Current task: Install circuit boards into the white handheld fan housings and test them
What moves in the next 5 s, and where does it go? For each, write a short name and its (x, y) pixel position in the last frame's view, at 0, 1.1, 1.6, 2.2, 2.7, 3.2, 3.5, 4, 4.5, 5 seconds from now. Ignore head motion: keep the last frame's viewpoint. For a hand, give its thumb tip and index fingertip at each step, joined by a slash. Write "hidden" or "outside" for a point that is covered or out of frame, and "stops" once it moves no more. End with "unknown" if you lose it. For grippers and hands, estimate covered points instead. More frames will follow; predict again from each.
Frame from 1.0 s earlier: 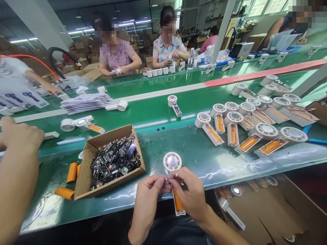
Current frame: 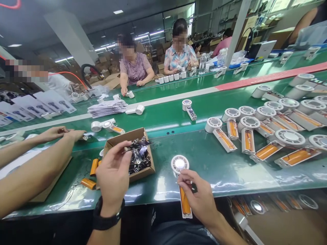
black circuit board: (137, 144) (171, 199) (172, 196) (171, 193) (176, 205) (174, 205) (173, 206) (174, 204) (172, 197) (170, 196)
left hand: (129, 151)/(127, 143) (172, 184)/(173, 180) (176, 185)/(175, 181) (178, 184)/(179, 185) (176, 185)/(178, 180) (176, 185)/(176, 183) (177, 186)/(177, 184) (179, 187)/(178, 183) (175, 183)/(176, 182) (175, 186)/(177, 184)
right hand: (182, 180)/(180, 176) (180, 181)/(176, 177) (181, 181)/(175, 181) (181, 184)/(172, 179) (185, 182)/(176, 175) (183, 184)/(172, 173) (182, 185)/(171, 174) (183, 184)/(173, 180) (190, 185)/(184, 189) (182, 181)/(173, 172)

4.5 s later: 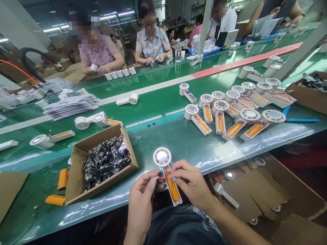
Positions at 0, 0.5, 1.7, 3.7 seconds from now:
right hand: (173, 174)/(166, 180) (164, 173)/(153, 167) (165, 177)/(153, 165) unknown

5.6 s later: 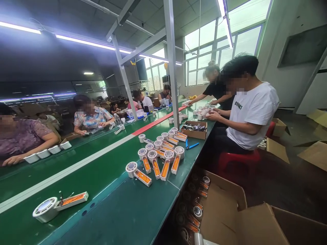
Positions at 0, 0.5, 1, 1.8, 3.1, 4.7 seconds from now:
white fan housing with orange battery: hidden hidden outside outside outside (126, 191)
black circuit board: hidden hidden outside outside outside (130, 197)

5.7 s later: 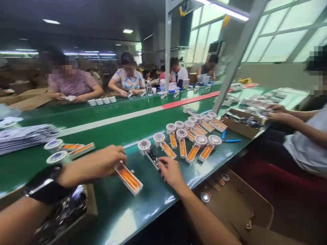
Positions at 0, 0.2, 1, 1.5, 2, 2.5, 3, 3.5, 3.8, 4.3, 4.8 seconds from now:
white fan housing with orange battery: (130, 202) (136, 214) (135, 217) (134, 216) (133, 217) (132, 217) (131, 216) (132, 217) (132, 217) (130, 221) (131, 222)

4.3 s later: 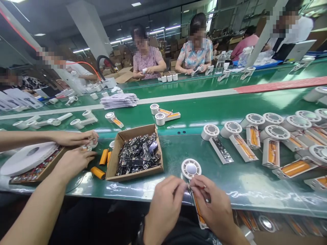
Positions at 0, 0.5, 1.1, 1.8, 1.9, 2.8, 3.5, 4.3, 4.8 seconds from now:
black circuit board: hidden (143, 149) (187, 199) (185, 198) (185, 198) (184, 198) (182, 199) (180, 194) (179, 191)
left hand: (177, 178)/(182, 186) (147, 154)/(146, 151) (187, 184)/(186, 178) (189, 189)/(187, 184) (189, 190)/(188, 186) (187, 184)/(187, 179) (186, 187)/(186, 182) (186, 185)/(185, 186) (186, 185)/(187, 187)
right hand: (195, 185)/(192, 178) (196, 188)/(193, 182) (195, 186)/(190, 181) (197, 187)/(189, 179) (197, 187)/(189, 180) (194, 185)/(186, 181) (194, 184)/(186, 178) (191, 185)/(186, 192) (192, 185)/(187, 190)

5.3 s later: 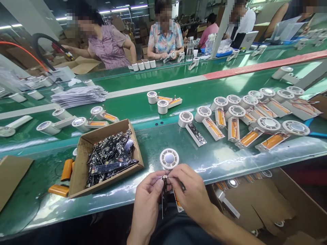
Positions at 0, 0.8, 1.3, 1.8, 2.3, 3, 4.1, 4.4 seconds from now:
black circuit board: (164, 196) (163, 196) (160, 191) (162, 192) (160, 189) (163, 192) (166, 193) (166, 191)
left hand: (164, 178)/(165, 172) (166, 181)/(167, 176) (160, 175)/(162, 171) (162, 177)/(165, 173) (166, 179)/(169, 176) (167, 180)/(165, 173) (166, 182)/(165, 180) (167, 183)/(165, 177)
right hand: (173, 175)/(169, 185) (173, 177)/(167, 186) (184, 174)/(174, 175) (176, 177)/(168, 184) (171, 173)/(163, 171) (174, 175)/(169, 162) (171, 179)/(161, 173) (178, 178)/(168, 173)

